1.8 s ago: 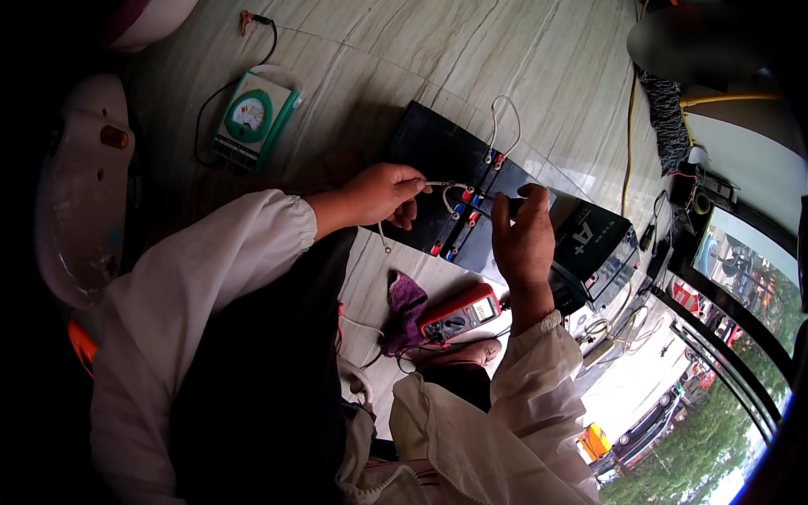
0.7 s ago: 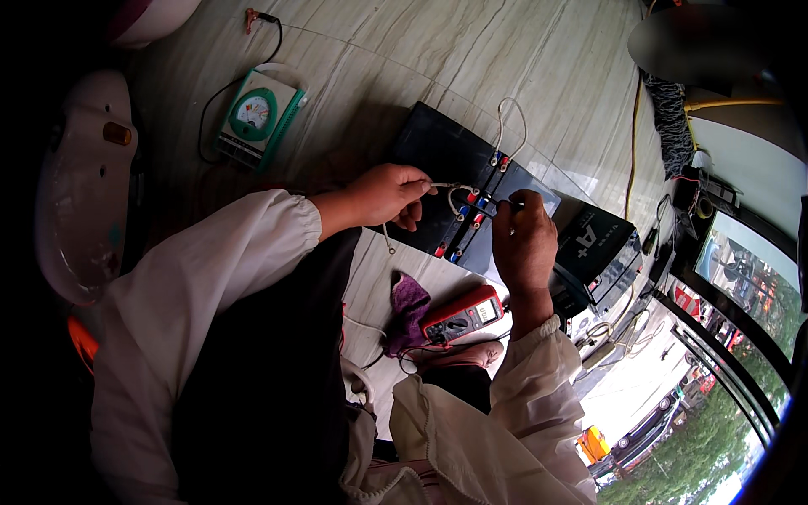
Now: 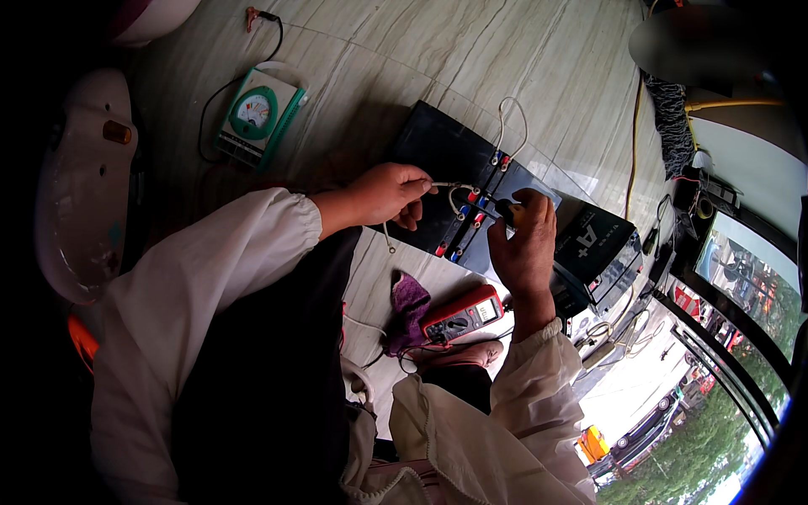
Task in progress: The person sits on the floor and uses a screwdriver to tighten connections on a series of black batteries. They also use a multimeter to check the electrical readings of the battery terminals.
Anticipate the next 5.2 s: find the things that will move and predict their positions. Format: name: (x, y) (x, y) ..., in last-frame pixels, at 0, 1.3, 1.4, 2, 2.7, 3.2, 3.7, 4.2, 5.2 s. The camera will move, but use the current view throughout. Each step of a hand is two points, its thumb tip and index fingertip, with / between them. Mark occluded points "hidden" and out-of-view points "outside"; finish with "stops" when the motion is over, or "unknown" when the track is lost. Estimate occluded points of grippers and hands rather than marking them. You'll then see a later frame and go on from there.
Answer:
black-handled screwdriver: (505, 208) (511, 218) (511, 219) (510, 235) (504, 245) (514, 247) (520, 249) (558, 270) (464, 274)
white jumper wire with ring terminals: (436, 184) (436, 184) (437, 185) (435, 186) (433, 186) (438, 186) (455, 206) (510, 162) (369, 219)
left hand: (427, 183)/(433, 196) (427, 184)/(434, 195) (428, 185)/(434, 196) (430, 186)/(432, 200) (423, 188)/(430, 191) (432, 185)/(436, 191) (453, 199)/(455, 197) (500, 146)/(501, 146) (353, 221)/(399, 198)
right hand: (506, 208)/(522, 196) (517, 223)/(526, 215) (517, 223)/(526, 216) (517, 238)/(526, 232) (510, 253)/(521, 241) (520, 254)/(530, 245) (529, 257)/(538, 249) (551, 284)/(560, 263) (449, 262)/(465, 272)

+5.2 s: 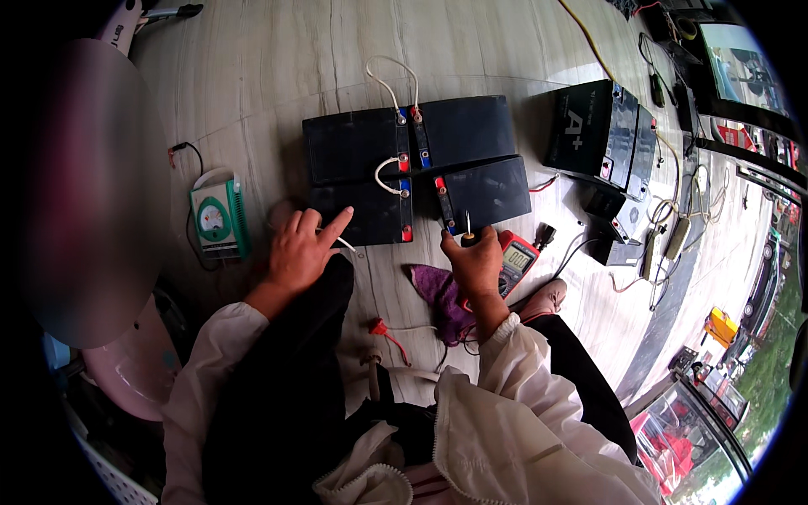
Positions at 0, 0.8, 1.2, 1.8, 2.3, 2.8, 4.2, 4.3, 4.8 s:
black-handled screwdriver: (468, 236) (430, 215) (428, 225) (424, 239) (422, 250) (550, 210) (441, 230) (454, 232) (447, 285)
white jumper wire with ring terminals: (342, 241) (334, 241) (334, 243) (343, 242) (378, 223) (347, 206) (419, 220) (426, 209) (432, 229)
black battery: (486, 194) (494, 195) (494, 195) (494, 195) (494, 195) (497, 194) (452, 195) stops
left hand: (334, 250)/(353, 209) (329, 254)/(340, 208) (327, 254)/(340, 211) (334, 246)/(344, 227) (357, 219)/(365, 215) (335, 206)/(325, 205) (408, 221)/(419, 212) (391, 181)/(399, 161) (409, 186)/(430, 199)
right hand: (445, 233)/(471, 234) (414, 207)/(419, 181) (415, 204)/(413, 177) (419, 245)/(417, 222) (421, 259)/(429, 251) (545, 201)/(537, 207) (427, 238)/(423, 233) (430, 238)/(426, 240) (429, 253)/(421, 256)

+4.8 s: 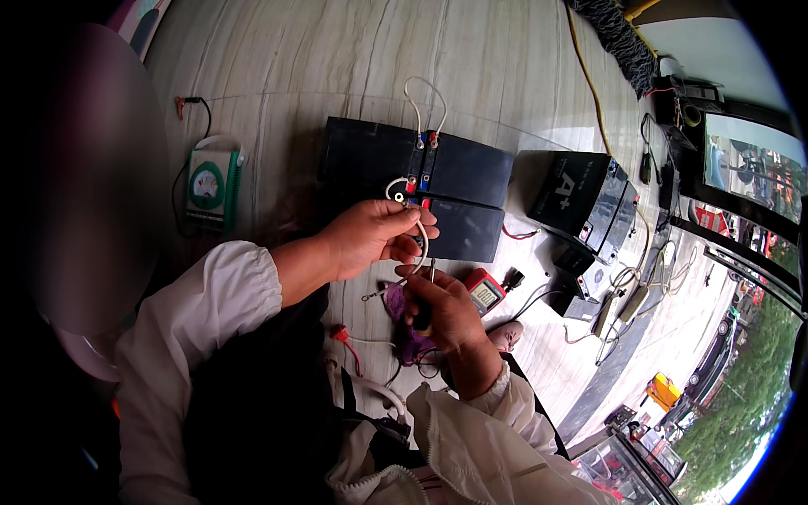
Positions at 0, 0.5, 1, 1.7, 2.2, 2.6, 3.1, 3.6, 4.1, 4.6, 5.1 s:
black-handled screwdriver: (425, 307) (461, 255) (457, 250) (484, 219) (458, 213) (455, 210) (452, 186) (442, 183) (455, 180) (448, 179) (451, 174)
white jumper wire with ring terminals: (424, 252) (415, 242) (406, 244) (402, 258) (402, 260) (401, 261) (414, 245) (442, 239) (420, 218) stops
left hand: (415, 208)/(430, 225) (422, 245)/(427, 259) (418, 254)/(405, 268) (434, 213)/(445, 217) (433, 213)/(443, 204) (434, 213)/(444, 204) (445, 200)/(451, 206) (456, 216)/(461, 224) (399, 185)/(401, 159) (380, 206)/(387, 171) (380, 205)/(387, 174)
right hand: (416, 273)/(406, 275) (430, 240)/(438, 229) (424, 241)/(431, 240) (473, 226)/(483, 206) (456, 221)/(463, 206) (452, 220)/(458, 204) (449, 191)/(462, 180) (450, 188)/(447, 176) (454, 184)/(462, 163) (444, 181)/(459, 161) (451, 183)/(463, 163)

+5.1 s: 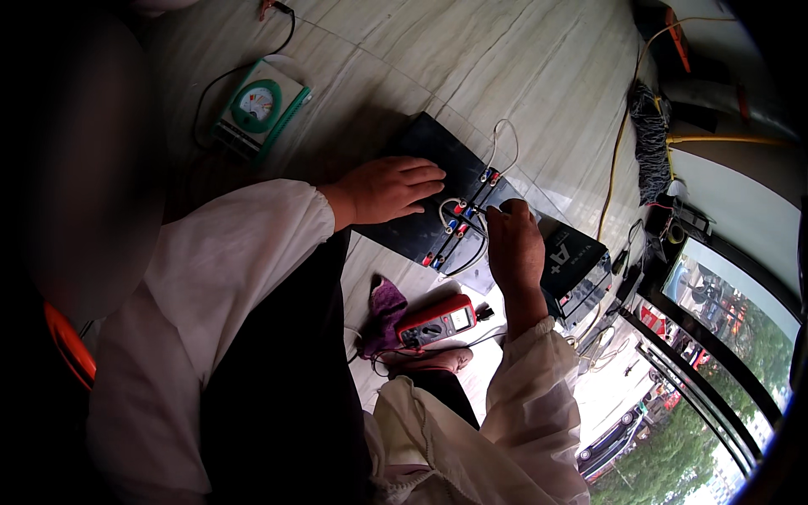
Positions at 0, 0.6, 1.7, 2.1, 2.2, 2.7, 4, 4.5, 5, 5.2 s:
white jumper wire with ring terminals: (484, 242) (484, 242) (484, 242) (481, 244) (483, 247) (480, 265) (484, 246) (486, 265) (480, 268) (476, 271)
left hand: (420, 210)/(440, 186) (419, 209)/(440, 186) (431, 233)/(462, 215) (439, 244)/(476, 218) (440, 245)/(476, 217) (442, 247)/(477, 216) (442, 244)/(478, 215) (441, 243)/(475, 215) stops
right hand: (490, 220)/(506, 208) (492, 211)/(507, 203) (498, 221)/(511, 205) (494, 224)/(512, 214) (493, 222)/(513, 216) (487, 218)/(510, 216) (493, 212)/(501, 212) (486, 209)/(489, 216) (479, 206)/(482, 216) (482, 204)/(482, 214)

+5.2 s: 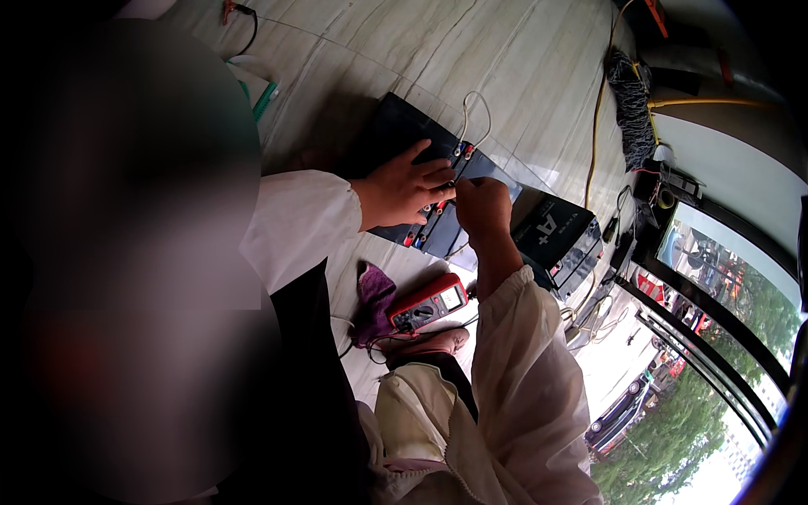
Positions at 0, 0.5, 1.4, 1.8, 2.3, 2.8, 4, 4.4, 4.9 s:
black-handled screwdriver: (460, 184) (499, 177) (473, 235) (465, 232) (461, 233) (457, 232) (453, 214) (456, 223) (459, 221)
white jumper wire with ring terminals: (461, 247) (479, 218) (477, 209) (472, 210) (476, 211) (476, 212) (470, 199) stops
left hand: (425, 222)/(450, 191) (415, 209)/(442, 189) (430, 229)/(426, 225) (427, 227)/(419, 227) stops
right hand: (461, 179)/(463, 190) (487, 186)/(491, 178) (450, 231)/(452, 230) (450, 233)/(456, 228) (454, 232)/(466, 228) (451, 231)/(464, 227) (451, 222)/(468, 213) stops

